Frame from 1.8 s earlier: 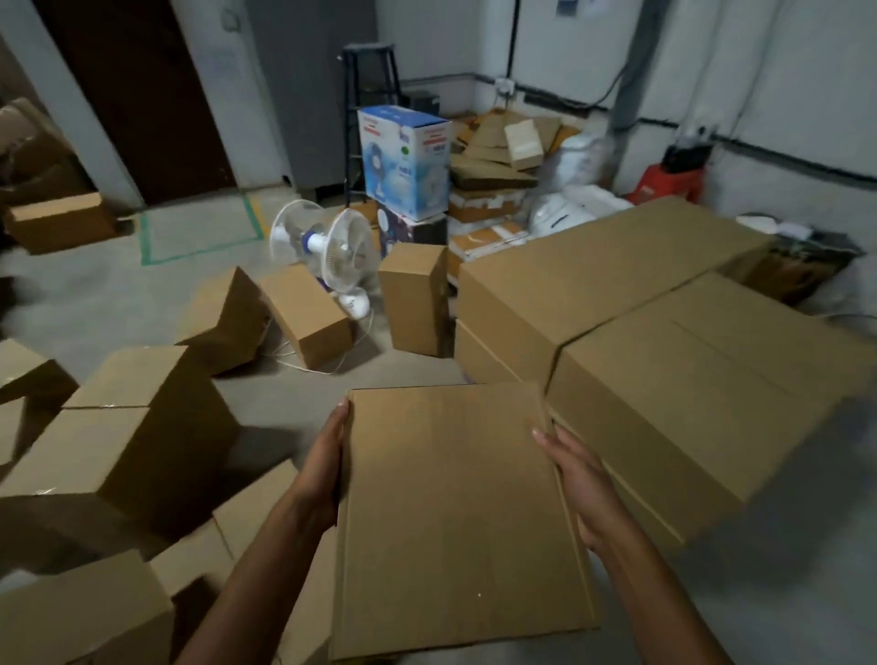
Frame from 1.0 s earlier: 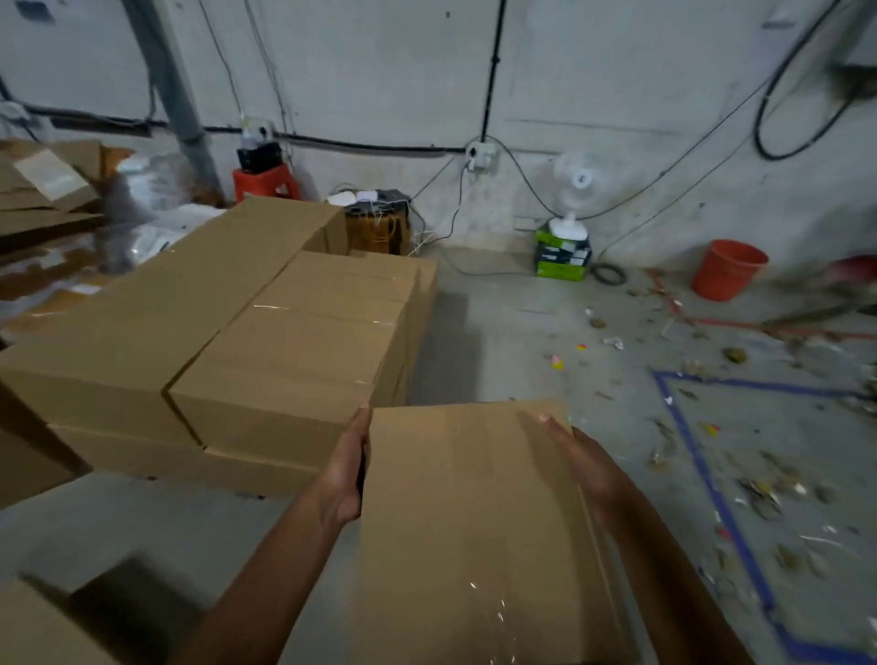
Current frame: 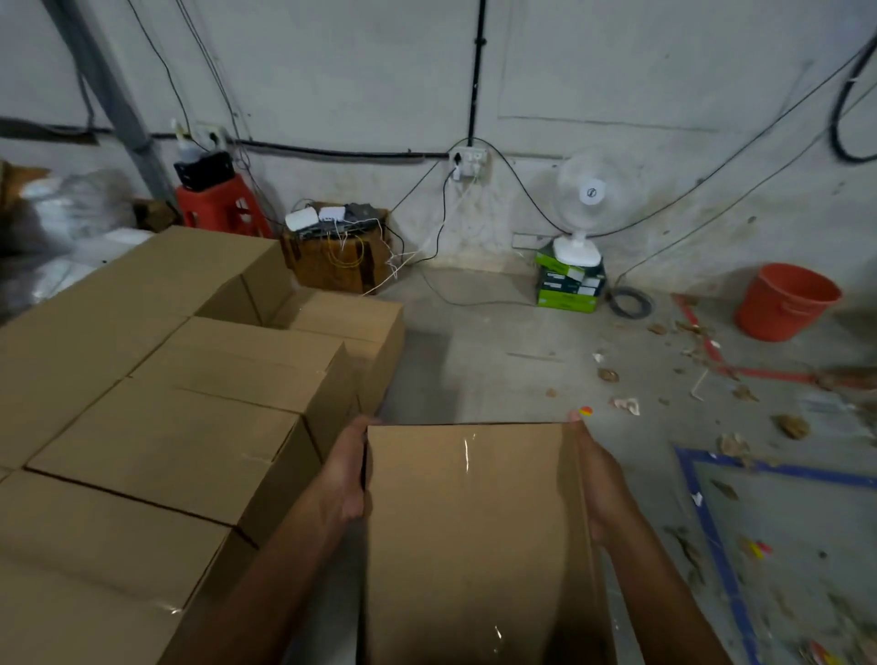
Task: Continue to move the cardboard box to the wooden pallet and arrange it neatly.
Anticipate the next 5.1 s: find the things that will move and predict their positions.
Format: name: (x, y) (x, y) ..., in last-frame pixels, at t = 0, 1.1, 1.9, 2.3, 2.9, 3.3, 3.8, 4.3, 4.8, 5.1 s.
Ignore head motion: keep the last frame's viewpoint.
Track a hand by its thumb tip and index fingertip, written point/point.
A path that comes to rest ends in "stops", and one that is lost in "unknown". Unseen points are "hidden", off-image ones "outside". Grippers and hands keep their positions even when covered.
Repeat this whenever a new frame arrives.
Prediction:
brown taped cardboard box: (480, 544) (408, 277) (361, 298) (342, 316) (309, 319) (302, 318) (299, 321) (296, 319) (296, 311) (305, 315)
left hand: (382, 426)/(399, 445) (377, 225)/(359, 236) (361, 279)/(347, 279) (348, 316)/(356, 330) (352, 322)/(352, 322) (350, 329)/(340, 329) (355, 333)/(318, 345) (347, 337)/(318, 346) (343, 330)/(310, 331) (314, 282)/(282, 280)
right hand: (572, 410)/(543, 442) (447, 229)/(453, 247) (390, 246)/(394, 257) (391, 280)/(390, 284) (375, 304)/(370, 304) (367, 301)/(361, 293) (368, 322)/(333, 308) (365, 321)/(328, 306) (343, 301)/(323, 296) (328, 259)/(313, 248)

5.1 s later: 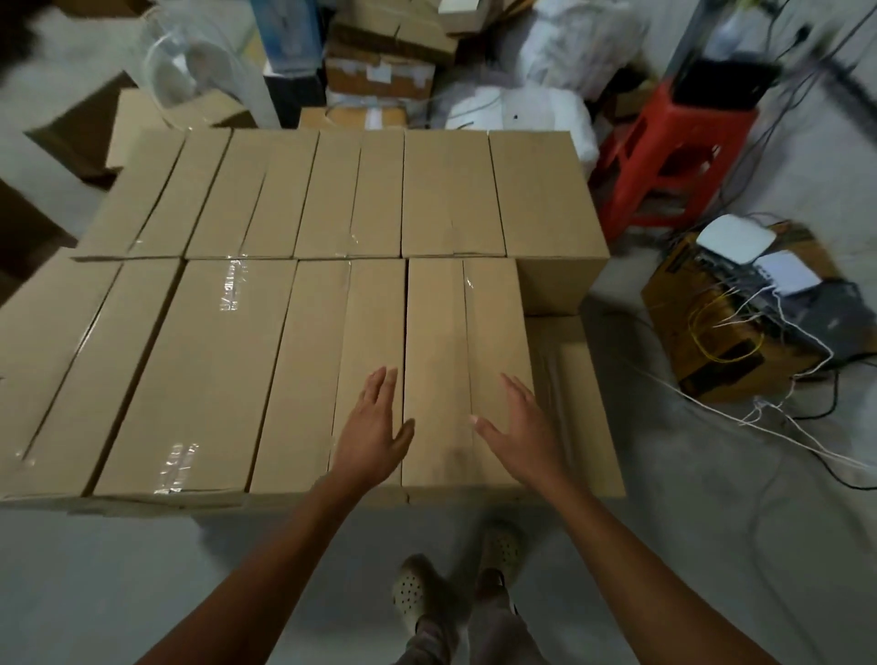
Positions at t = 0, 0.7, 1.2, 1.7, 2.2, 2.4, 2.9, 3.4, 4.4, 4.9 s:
left hand: (414, 416)/(388, 365) (339, 625)/(278, 540) outside outside outside outside outside outside outside outside
right hand: (473, 415)/(501, 369) (414, 631)/(467, 504) outside outside outside outside outside outside outside/(24, 353) (2, 360)/(29, 372)

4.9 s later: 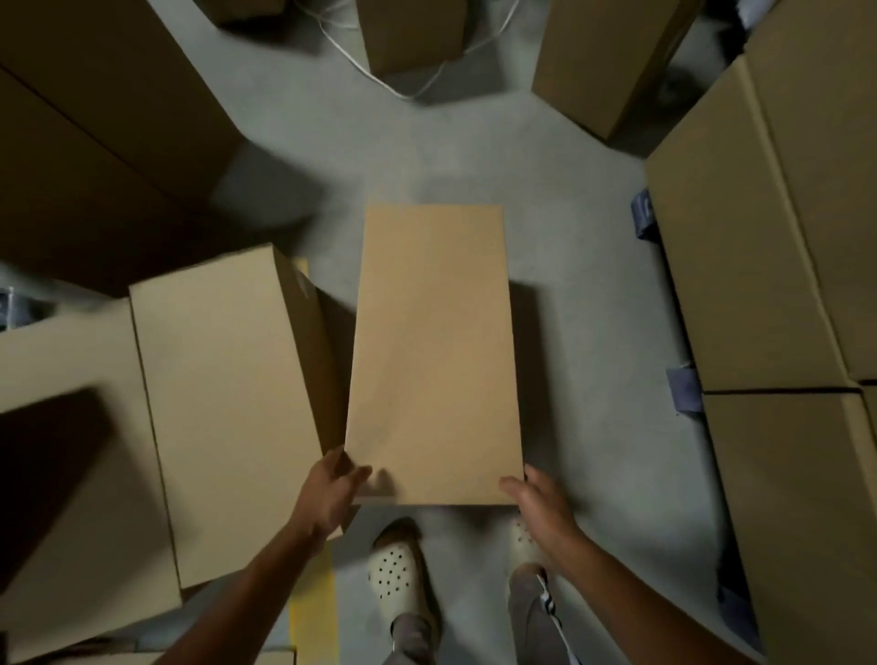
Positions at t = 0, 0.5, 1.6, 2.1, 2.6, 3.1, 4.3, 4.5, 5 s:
brown taped cardboard box: (434, 354) (461, 469) hidden hidden hidden hidden hidden hidden hidden
left hand: (371, 469)/(360, 479) (233, 340)/(303, 353) unknown
right hand: (498, 484)/(501, 477) (604, 346)/(608, 324) unknown

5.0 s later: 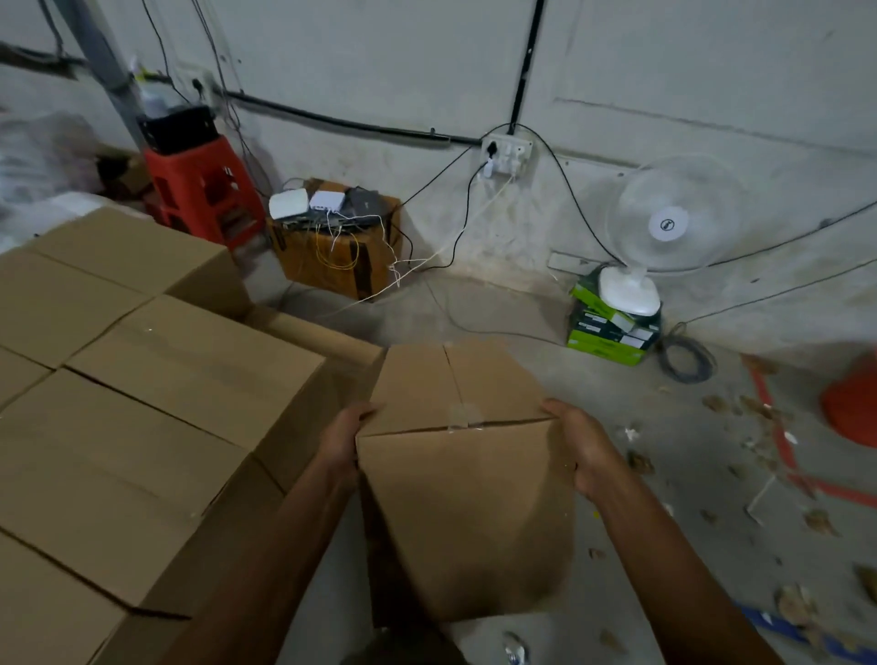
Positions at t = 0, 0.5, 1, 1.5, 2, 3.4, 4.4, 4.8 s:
brown taped cardboard box: (466, 473) (442, 344) (407, 301) (351, 318) (331, 332) (288, 328) (284, 326) (279, 324)
left hand: (381, 409)/(393, 416) (368, 294)/(382, 300) (365, 254)/(375, 260) (331, 291)/(326, 293) (350, 362)/(365, 359) (306, 366)/(310, 365) (317, 350)/(318, 352) (310, 362)/(316, 363)
right hand: (540, 401)/(530, 413) (477, 256)/(472, 261) (429, 207)/(424, 216) (389, 240)/(388, 251) (395, 291)/(390, 294) (358, 295)/(353, 298) (351, 291)/(352, 299) (350, 291)/(350, 299)

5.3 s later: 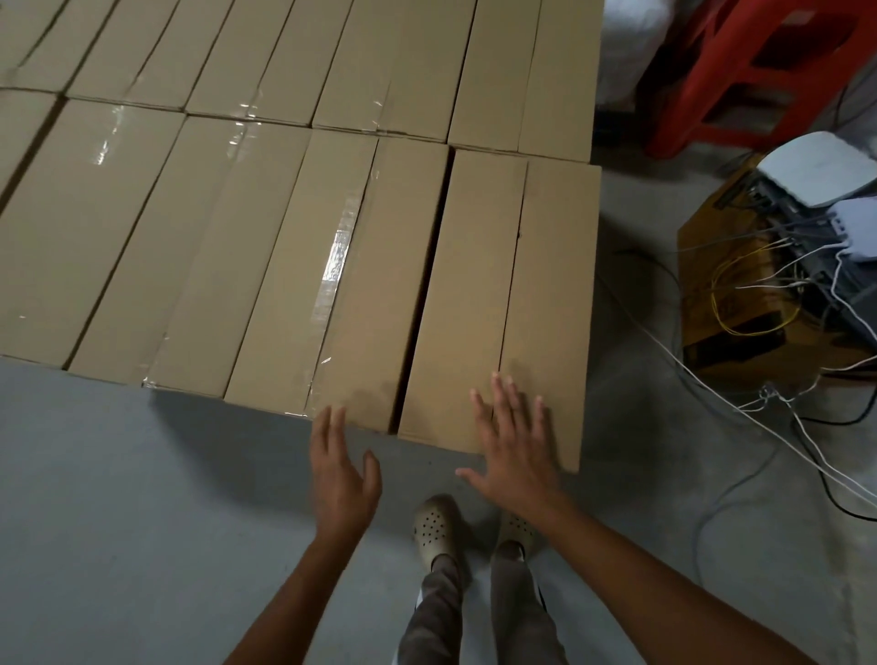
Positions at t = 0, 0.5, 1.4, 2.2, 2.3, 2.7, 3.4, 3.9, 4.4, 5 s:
left hand: (369, 451)/(337, 407) (393, 440)/(387, 357) (403, 437)/(389, 360) (383, 433)/(340, 343) (364, 464)/(303, 364) outside outside outside outside outside
right hand: (453, 473)/(478, 390) (433, 447)/(444, 374) (431, 445)/(441, 373) (423, 436)/(484, 352) (424, 466)/(498, 369) outside outside outside outside outside

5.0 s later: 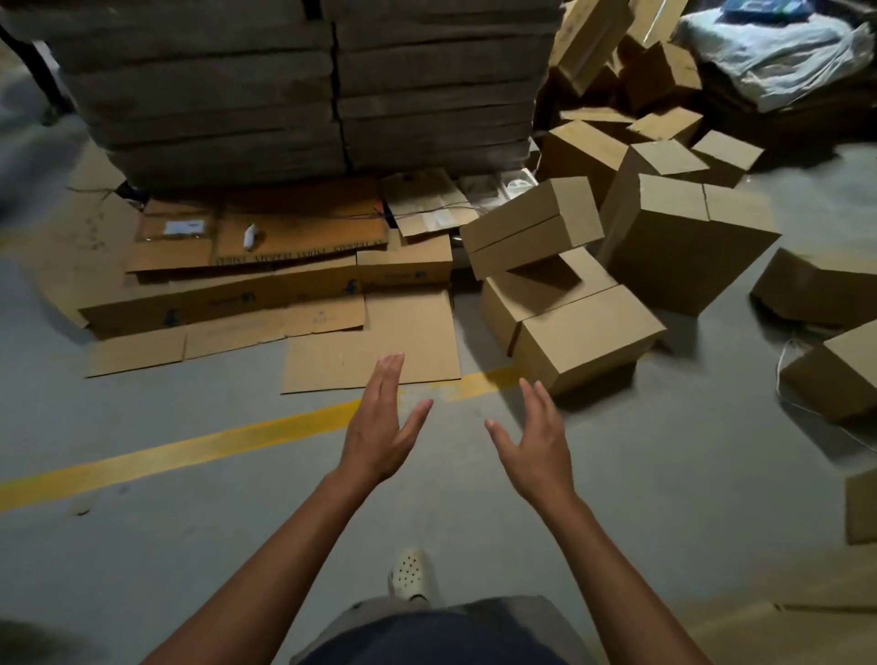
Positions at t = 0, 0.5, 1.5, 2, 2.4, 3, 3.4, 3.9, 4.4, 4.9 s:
brown taped cardboard box: (532, 226) (532, 226) (532, 226) (549, 232) (544, 242) (590, 179) (614, 177) (631, 192) (581, 256) (452, 320)
left hand: (426, 397)/(397, 351) (470, 234)/(453, 205) (573, 97)/(570, 93) (572, 159)/(567, 163) (568, 164)/(567, 178) (600, 88)/(602, 100) (624, 71)/(614, 98) (660, 91)/(652, 107) (647, 140)/(650, 169) (592, 211)/(539, 244)
right hand: (490, 418)/(525, 378) (519, 268)/(549, 247) (603, 151)/(624, 154) (591, 208)/(595, 221) (588, 213)/(580, 236) (646, 127)/(645, 146) (665, 104)/(662, 120) (675, 92)/(682, 148) (603, 162)/(606, 191) (423, 192)/(434, 218)

